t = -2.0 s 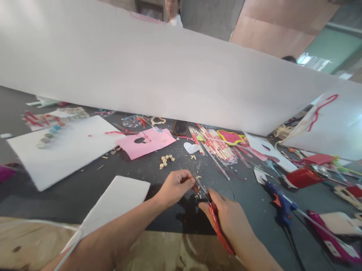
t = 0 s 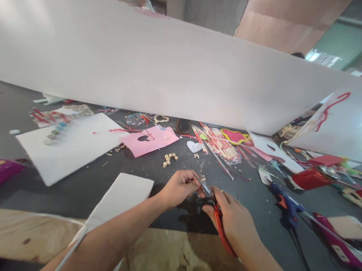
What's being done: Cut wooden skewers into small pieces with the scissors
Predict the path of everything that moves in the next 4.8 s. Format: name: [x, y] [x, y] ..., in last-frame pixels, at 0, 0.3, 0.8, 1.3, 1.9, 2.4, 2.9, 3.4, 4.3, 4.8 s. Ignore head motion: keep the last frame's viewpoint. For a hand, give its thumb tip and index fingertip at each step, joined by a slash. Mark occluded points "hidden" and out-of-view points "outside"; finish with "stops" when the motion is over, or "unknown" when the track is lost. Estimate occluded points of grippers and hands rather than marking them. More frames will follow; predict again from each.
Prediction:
right hand: [207, 204]/[211, 188] [207, 201]/[210, 191] [208, 204]/[211, 189] [207, 202]/[209, 195] [209, 202]/[211, 192] [208, 201]/[211, 198] [208, 204]/[211, 194] [207, 201]/[212, 198] [207, 206]/[210, 193] [207, 204]/[212, 200]

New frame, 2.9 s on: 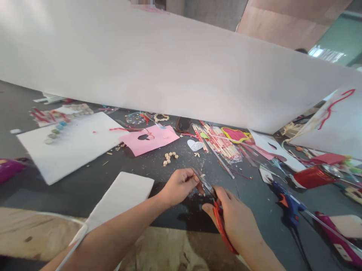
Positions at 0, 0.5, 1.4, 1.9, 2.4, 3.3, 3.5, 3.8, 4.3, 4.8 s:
scissors with red and yellow handles: [215, 199] [215, 201] [215, 200] [215, 203] [215, 201] [215, 203] [215, 203] [215, 201] [236, 186] [236, 183]
short wooden skewer piece: [201, 177] [201, 177] [201, 177] [202, 179] [201, 177] [202, 179] [202, 177] [202, 180] [197, 173] [196, 170]
left hand: [202, 176]/[201, 186] [204, 177]/[201, 186] [202, 178]/[202, 188] [203, 181]/[202, 189] [203, 177]/[202, 186] [204, 179]/[201, 187] [204, 178]/[201, 186] [205, 180]/[202, 189] [200, 173]/[198, 179] [198, 170]/[197, 172]
right hand: [208, 203]/[211, 192] [207, 200]/[212, 197] [207, 205]/[210, 191] [207, 202]/[212, 199] [208, 201]/[211, 199] [207, 202]/[211, 198] [208, 202]/[210, 203] [208, 201]/[209, 203] [238, 192]/[236, 179] [224, 159]/[220, 158]

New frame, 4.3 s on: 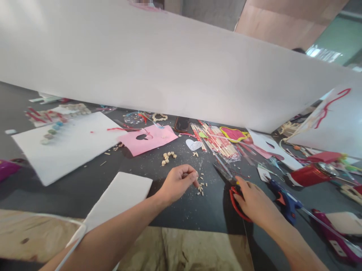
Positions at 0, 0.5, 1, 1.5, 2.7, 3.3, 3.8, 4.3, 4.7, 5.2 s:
short wooden skewer piece: [196, 172] [195, 169] [195, 170] [195, 170] [196, 170] [193, 169] [192, 167] [194, 170] stops
left hand: [199, 173]/[197, 178] [196, 169]/[196, 171] [196, 169]/[197, 172] [196, 170]/[198, 173] [197, 171]/[197, 173] [194, 168]/[196, 169] [193, 166]/[194, 168] [196, 170]/[195, 172] stops
right hand: [237, 191]/[235, 177] [223, 158]/[219, 157] [212, 155]/[213, 152] [214, 156]/[215, 152] [211, 182]/[204, 181] [213, 175]/[206, 172] [207, 178]/[201, 175] [205, 176]/[203, 177] [208, 178]/[203, 176] [201, 178]/[197, 177]

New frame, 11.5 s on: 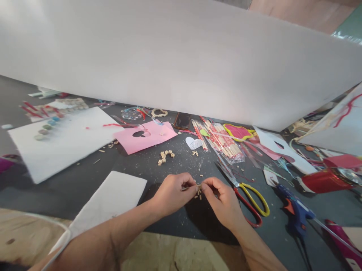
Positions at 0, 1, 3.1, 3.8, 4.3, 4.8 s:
scissors with red and yellow handles: [238, 186] [238, 186] hidden [227, 198] [211, 203] [209, 203]
short wooden skewer piece: [199, 186] [196, 181] [197, 176] [195, 171] [196, 173] [197, 177]
left hand: [196, 186]/[195, 192] [192, 182]/[192, 187] [194, 176]/[194, 183] [196, 171]/[192, 178] [196, 174]/[194, 180] [198, 178]/[195, 183]
right hand: [204, 185]/[201, 188] [210, 182]/[206, 182] unknown

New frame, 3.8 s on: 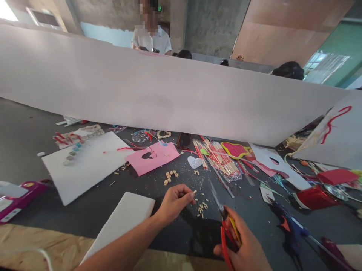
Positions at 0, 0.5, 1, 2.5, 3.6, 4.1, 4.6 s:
scissors with red and yellow handles: [224, 216] [209, 221] [208, 221] [208, 229] stops
short wooden skewer piece: [195, 192] [195, 194] [196, 198] [197, 203] [196, 203] [196, 200] [196, 204]
left hand: [195, 192]/[192, 198] [195, 195]/[194, 200] [197, 198]/[195, 203] [198, 202]/[195, 208] [198, 203]/[196, 209] [198, 201]/[196, 204] [199, 203]/[196, 207]
right hand: [220, 243]/[226, 208] [206, 249]/[207, 211] [208, 236]/[206, 209] [205, 239]/[204, 217] [204, 236]/[205, 216] stops

